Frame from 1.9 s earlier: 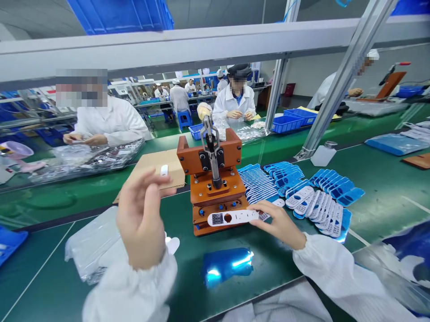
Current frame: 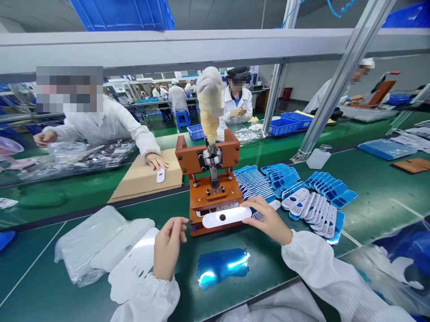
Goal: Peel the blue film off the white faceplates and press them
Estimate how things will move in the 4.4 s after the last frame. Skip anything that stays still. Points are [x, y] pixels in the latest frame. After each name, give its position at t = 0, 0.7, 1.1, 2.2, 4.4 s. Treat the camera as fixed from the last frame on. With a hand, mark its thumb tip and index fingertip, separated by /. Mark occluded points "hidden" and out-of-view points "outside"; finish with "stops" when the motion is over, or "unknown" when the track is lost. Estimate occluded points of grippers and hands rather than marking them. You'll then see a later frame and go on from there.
press lever with padded handle: [210, 101] [210, 101] [210, 101] [205, 110] [205, 118]
white printed faceplate: [271, 207] [271, 207] [271, 207] [271, 207] [233, 272]
white oval cover with hole: [226, 216] [221, 211] [221, 210] [144, 178] [144, 178]
left hand: [182, 218]/[187, 220] [194, 222]/[193, 209] [195, 223]/[198, 212] [208, 214]/[210, 204] [223, 270]/[238, 271]
right hand: [243, 218]/[240, 207] [231, 208]/[229, 198] [243, 213]/[238, 206] [205, 99]/[207, 87] [230, 240]/[219, 247]

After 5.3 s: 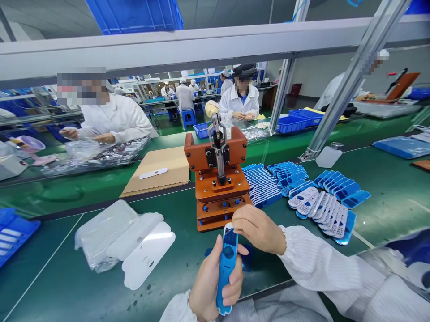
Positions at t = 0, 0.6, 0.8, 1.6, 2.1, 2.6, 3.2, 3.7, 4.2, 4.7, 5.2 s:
press lever with padded handle: [212, 110] [212, 110] [212, 110] [212, 110] [215, 97] [220, 94] [220, 94] [220, 94] [220, 94] [220, 94] [217, 97]
white printed faceplate: [227, 267] [200, 247] [161, 241] [241, 219] [223, 206] [224, 206] [225, 205] [225, 205] hidden hidden hidden
blue protective film: [227, 268] [215, 261] [232, 256] stops
white oval cover with hole: hidden hidden hidden hidden hidden [156, 251] [201, 243] [232, 217] [224, 207] stops
left hand: [221, 236]/[245, 253] [186, 232]/[199, 227] [141, 241]/[159, 228] [184, 183]/[179, 165] [215, 128]/[208, 72] [163, 261]/[157, 251] [204, 246]/[204, 241] [204, 217]/[205, 227] [198, 216]/[200, 206] [202, 219]/[204, 208] [192, 221]/[193, 207]
right hand: [235, 229]/[234, 232] [235, 275]/[234, 285] [259, 249]/[258, 255] [260, 226]/[256, 215] [238, 204]/[235, 194] [237, 204]/[235, 192] [243, 238]/[236, 216] [248, 219]/[245, 208] [238, 205]/[237, 195] [246, 208]/[241, 202] [224, 131]/[227, 101]

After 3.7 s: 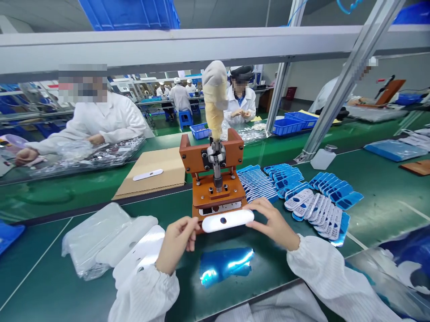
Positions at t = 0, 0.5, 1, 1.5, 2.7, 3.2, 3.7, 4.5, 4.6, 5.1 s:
press lever with padded handle: [215, 95] [215, 95] [215, 95] [213, 98] [208, 110] stops
white printed faceplate: hidden hidden hidden hidden hidden hidden [272, 211] [240, 249] [237, 254] [231, 261]
blue protective film: hidden hidden hidden hidden hidden hidden [272, 211] [241, 249] [237, 254] [231, 261]
white oval cover with hole: [228, 220] [220, 209] [221, 209] [218, 208] [158, 203] [168, 167] stops
left hand: [200, 220]/[200, 231] [193, 219]/[196, 208] [197, 222]/[199, 211] [188, 224]/[188, 210] [144, 204]/[146, 213] [167, 205]/[169, 199] [231, 250]/[231, 231] [245, 248]/[244, 260] [241, 246]/[243, 266] [231, 239]/[243, 273]
right hand: [245, 222]/[242, 211] [235, 208]/[233, 197] [242, 210]/[238, 204] [220, 133]/[224, 102] [299, 211]/[294, 209] [268, 205]/[262, 198] [266, 211]/[267, 207] [241, 217]/[230, 239] [241, 216]/[231, 234] [236, 229]/[240, 234]

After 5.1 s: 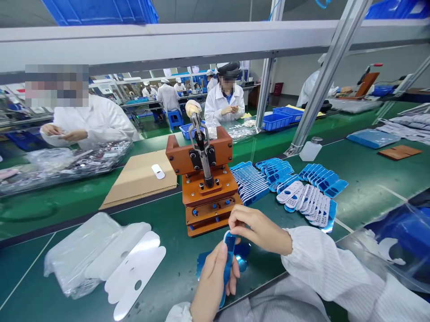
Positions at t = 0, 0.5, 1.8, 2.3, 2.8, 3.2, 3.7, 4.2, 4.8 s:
white printed faceplate: [227, 262] [220, 267] [222, 266] [212, 266] [217, 262] [213, 266] [189, 249] [186, 248] [226, 212]
blue protective film: [227, 262] [220, 268] [223, 268] [214, 269] [219, 265] [216, 270] [211, 262] [225, 269] [225, 269]
left hand: [226, 240]/[239, 273] [215, 235]/[233, 243] [219, 235]/[235, 267] [206, 233]/[227, 237] [213, 233]/[230, 265] [208, 234]/[225, 261] [169, 235]/[181, 224] [174, 250]/[169, 233] [166, 108]/[191, 109]
right hand: [230, 229]/[234, 233] [226, 225]/[230, 224] [224, 226]/[229, 232] [229, 222]/[228, 223] [221, 224]/[224, 229] [224, 229]/[224, 235] [228, 267]/[232, 277] [246, 253]/[246, 233] [243, 213]/[239, 204]

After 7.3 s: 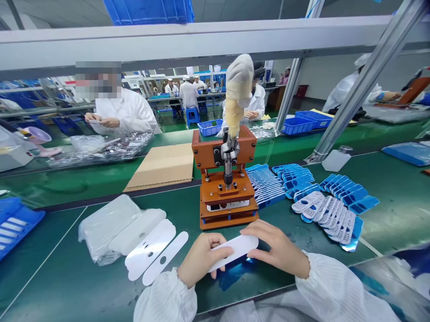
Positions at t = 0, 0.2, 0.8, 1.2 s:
white oval cover with hole: [230, 251] [238, 223] [229, 206] [228, 206]
left hand: [234, 246]/[227, 256] [204, 219]/[208, 223] [204, 216]/[203, 204] [206, 217]/[209, 206]
right hand: [247, 254]/[241, 236] [253, 227]/[249, 215] [241, 206]/[238, 195] [246, 205]/[242, 198]

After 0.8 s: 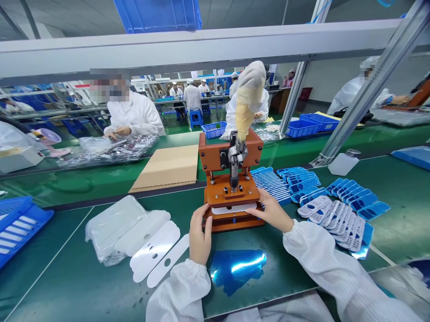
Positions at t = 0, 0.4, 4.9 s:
right hand: [246, 208]/[243, 198] [251, 207]/[247, 200] [264, 211]/[244, 224]

